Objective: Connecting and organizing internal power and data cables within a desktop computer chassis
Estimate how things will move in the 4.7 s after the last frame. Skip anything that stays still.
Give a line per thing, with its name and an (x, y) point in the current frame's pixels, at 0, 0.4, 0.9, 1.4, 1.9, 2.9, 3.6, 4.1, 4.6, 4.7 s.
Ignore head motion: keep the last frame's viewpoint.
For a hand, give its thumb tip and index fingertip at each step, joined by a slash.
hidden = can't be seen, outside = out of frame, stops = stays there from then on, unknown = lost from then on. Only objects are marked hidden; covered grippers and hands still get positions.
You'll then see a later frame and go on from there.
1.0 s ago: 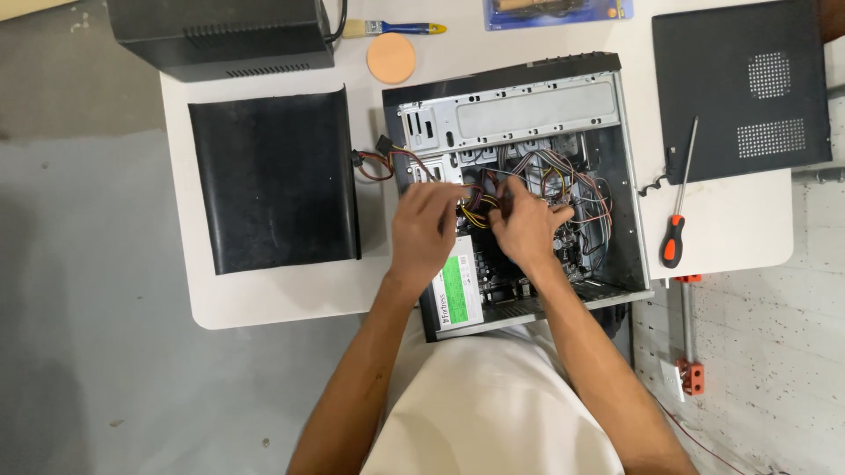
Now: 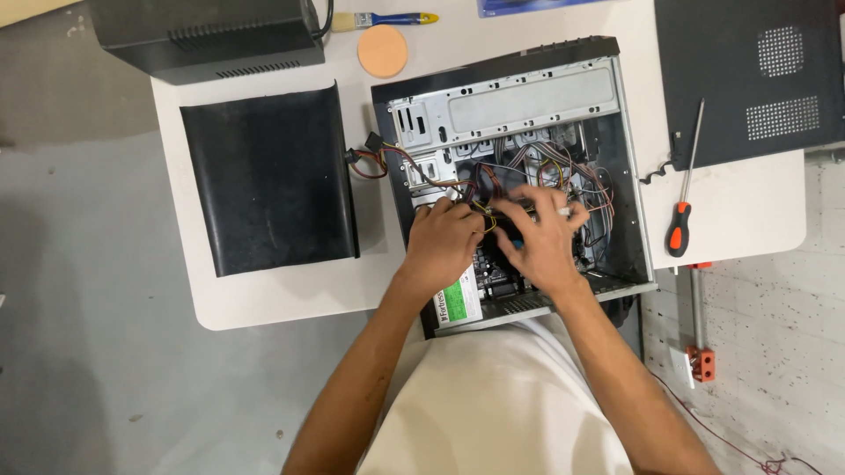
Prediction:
yellow and black power cable: (487, 219) (482, 235) (493, 233) (528, 249) (520, 240) (529, 249) (484, 259) (488, 245) (494, 233) (492, 236)
left hand: (481, 232)/(476, 234) (476, 239)/(476, 232) (473, 233)/(474, 234) (484, 230)/(492, 194) (514, 258)/(531, 258) (526, 276)/(514, 271) (433, 289)/(415, 278) stops
right hand: (496, 228)/(493, 205) (489, 238)/(486, 234) (503, 238)/(505, 234) (521, 197)/(517, 172) (523, 202)/(522, 184) (531, 282)/(524, 274) (487, 288)/(479, 284) (493, 276)/(494, 270) (499, 264)/(505, 263) (495, 264)/(504, 263)

